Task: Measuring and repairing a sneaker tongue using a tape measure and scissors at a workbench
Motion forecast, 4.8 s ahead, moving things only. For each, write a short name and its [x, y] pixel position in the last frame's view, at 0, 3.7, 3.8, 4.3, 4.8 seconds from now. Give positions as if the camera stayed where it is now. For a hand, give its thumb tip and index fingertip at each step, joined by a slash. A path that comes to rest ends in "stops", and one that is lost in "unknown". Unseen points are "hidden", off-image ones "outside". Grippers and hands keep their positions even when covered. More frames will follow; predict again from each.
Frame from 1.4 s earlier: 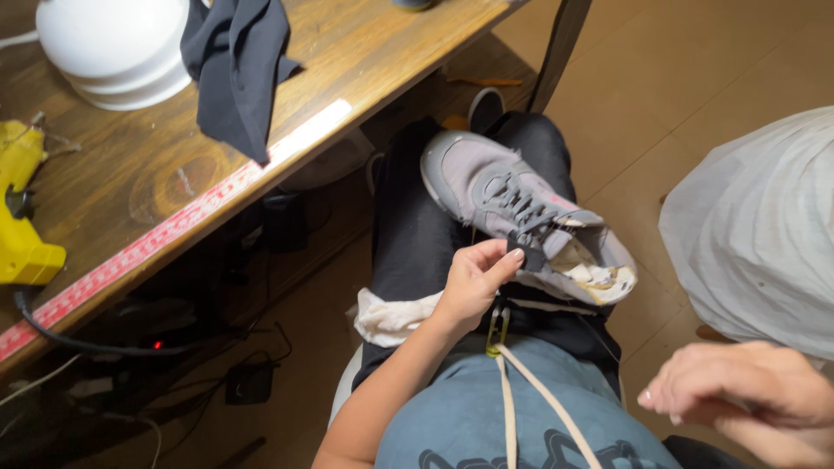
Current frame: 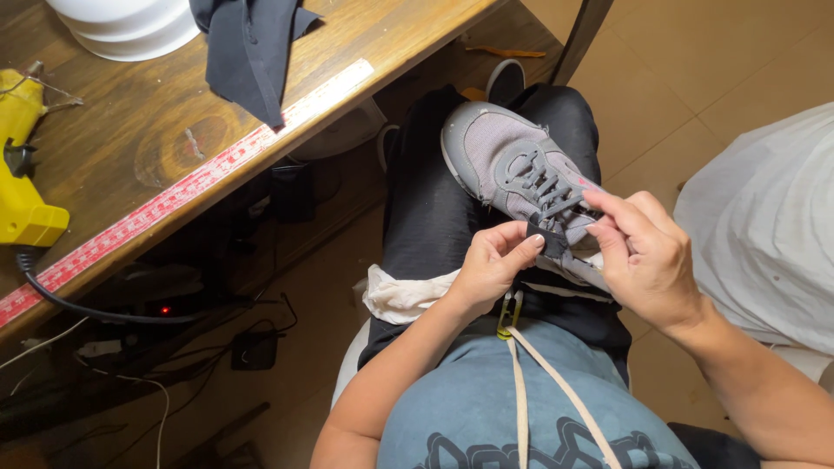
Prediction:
grey sneaker with black strap: [534, 189] [545, 205] stops
yellow-green thread snips: [509, 314] [509, 314] [509, 314] [509, 314] [549, 328]
left hand: [541, 240]/[542, 247] [535, 231]/[552, 230] [541, 213]/[543, 223] [530, 201]/[526, 210] [536, 196]/[534, 207]
right hand: [599, 219]/[588, 199] [791, 153]/[789, 154] [724, 187]/[725, 184] [530, 325]/[510, 288] [540, 352]/[560, 332]

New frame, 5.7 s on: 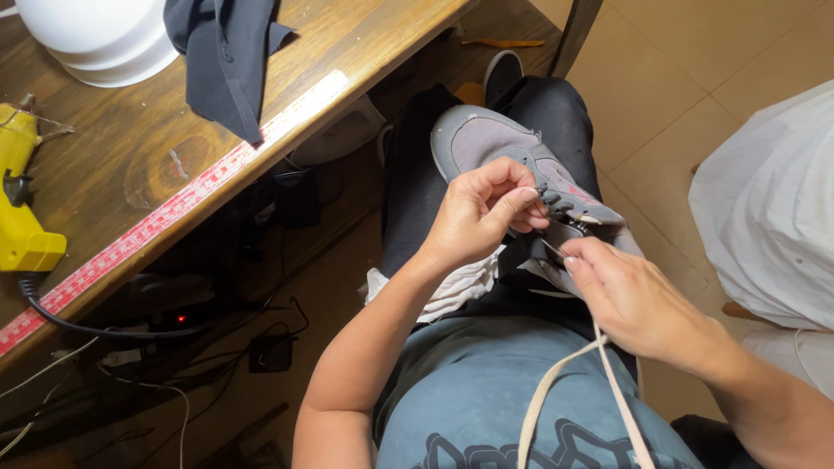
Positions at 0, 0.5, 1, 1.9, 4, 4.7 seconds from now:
yellow-green thread snips: [558, 253] [557, 241] [558, 241] [583, 314] [559, 337] [559, 337]
left hand: [533, 190]/[530, 200] [553, 188]/[553, 195] [552, 190]/[553, 198] [552, 213]/[545, 225] outside [16, 139]/outside
right hand: [573, 264]/[565, 259] [567, 252]/[569, 256] [569, 251]/[576, 260] [581, 313]/[581, 302] outside outside

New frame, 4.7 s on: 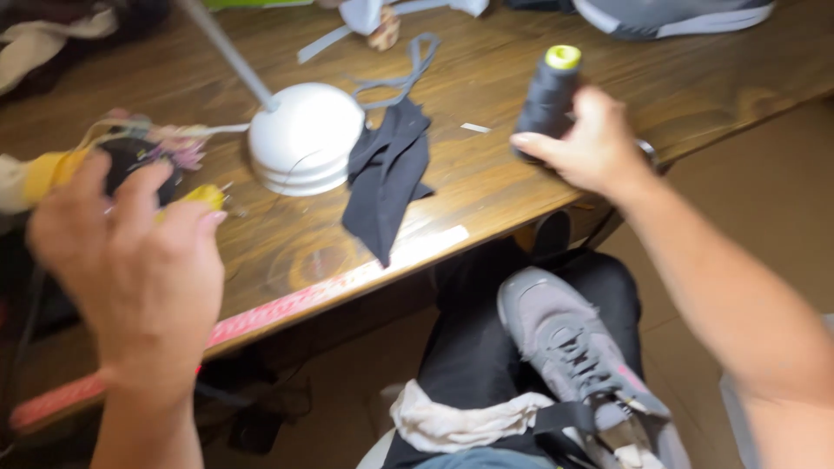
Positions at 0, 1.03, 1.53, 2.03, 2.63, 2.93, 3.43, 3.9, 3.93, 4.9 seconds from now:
grey sneaker with black strap: [580, 365] [584, 334] [639, 266] [625, 278] [613, 274] stops
grey sneaker: [671, 13] outside outside [652, 423] [584, 374] [583, 379] [581, 380] [586, 375] [586, 373] [611, 358]
cone spool of black thread: [547, 104] [517, 55] stops
left hand: [220, 215]/[167, 180] [593, 329]/[607, 317] [578, 305]/[590, 239] [565, 315]/[567, 239] [539, 413]/[532, 335] [542, 390]/[530, 325] [584, 421]/[581, 342] [601, 415]/[598, 341] [597, 414]/[599, 342] [593, 352]/[603, 332]
right hand: [519, 143]/[540, 109] [701, 11]/outside outside [705, 458]/outside [603, 415]/[623, 434] [706, 434]/[706, 432] [616, 394]/[606, 383] [609, 407]/[612, 388] [608, 404]/[610, 387] [735, 49]/[736, 40]

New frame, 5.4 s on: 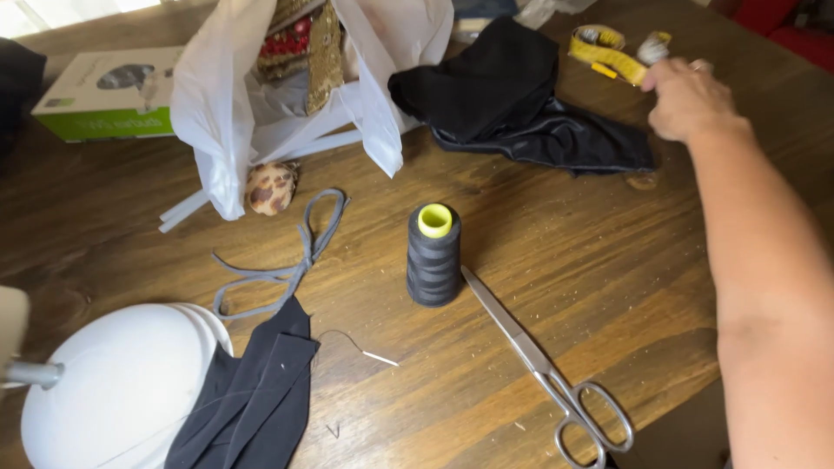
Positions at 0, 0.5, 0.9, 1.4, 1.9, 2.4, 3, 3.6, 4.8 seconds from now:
yellow and white tape measure: [612, 55] [705, 84] [722, 236] [732, 239] hidden outside outside outside outside
right hand: [665, 111]/[644, 85] [779, 112]/[791, 117] [792, 239]/[793, 240] [813, 185]/[815, 177] outside outside outside outside outside

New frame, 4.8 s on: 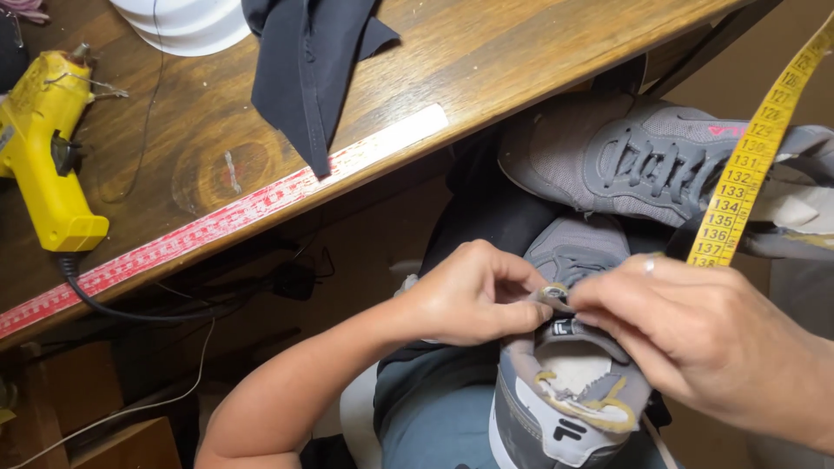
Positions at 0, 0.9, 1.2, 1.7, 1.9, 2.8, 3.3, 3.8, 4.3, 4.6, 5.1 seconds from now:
grey sneaker: [571, 349] [572, 355] [574, 356] [574, 353] [572, 353] [570, 349] [569, 349] [565, 350] [562, 354] [565, 353] [557, 362]
yellow and white tape measure: [749, 163] [755, 166] [753, 159] [762, 158] [760, 159] [734, 148] [704, 152] [698, 158] [700, 175] [706, 176] [755, 180]
left hand: [543, 315]/[555, 314] [564, 331]/[539, 315] [538, 318]/[556, 319] [546, 308]/[556, 308] [558, 320]/[528, 318] [540, 317]/[555, 282] [536, 315]/[543, 293] [534, 321]/[580, 308] [530, 323]/[579, 317] [530, 319]/[585, 312] [524, 319]/[572, 299]
right hand: [597, 324]/[576, 301] [593, 297]/[611, 322] [594, 300]/[609, 314] [576, 306]/[618, 324] [570, 302]/[611, 323] [591, 312]/[613, 290] [600, 352]/[606, 337] [610, 353]/[611, 338] [606, 351]/[616, 354] [612, 350]/[618, 348] [627, 338]/[608, 308]

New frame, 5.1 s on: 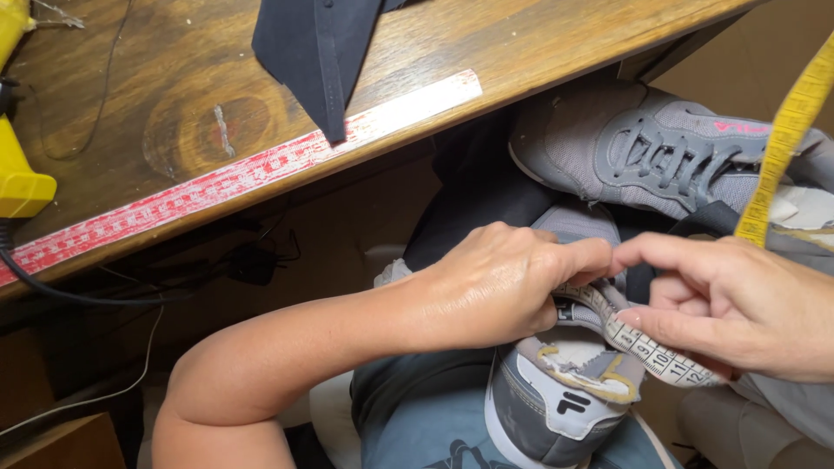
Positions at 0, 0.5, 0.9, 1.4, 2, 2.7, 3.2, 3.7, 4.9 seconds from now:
grey sneaker: [567, 345] [577, 347] [578, 344] [579, 346] [580, 346] [580, 343] [580, 343] [574, 344] [584, 353]
yellow and white tape measure: [771, 169] [775, 163] [771, 163] [770, 164] [764, 174] [755, 166] [762, 171] [729, 170] [761, 234]
left hand: [533, 302]/[583, 282] [546, 310]/[584, 316] [545, 314]/[607, 312] [550, 308]/[583, 312] [550, 306]/[550, 304] [572, 304]/[601, 303] [575, 303]/[582, 316] [574, 303]/[591, 306] [584, 304]/[607, 321]
right hand: [628, 322]/[607, 293] [651, 324]/[645, 309] [654, 321]/[642, 326] [647, 340]/[650, 325] [671, 350]/[631, 331] [635, 343]/[632, 333] [680, 363]/[631, 320] [664, 362]/[621, 330] [709, 395]/[645, 369]

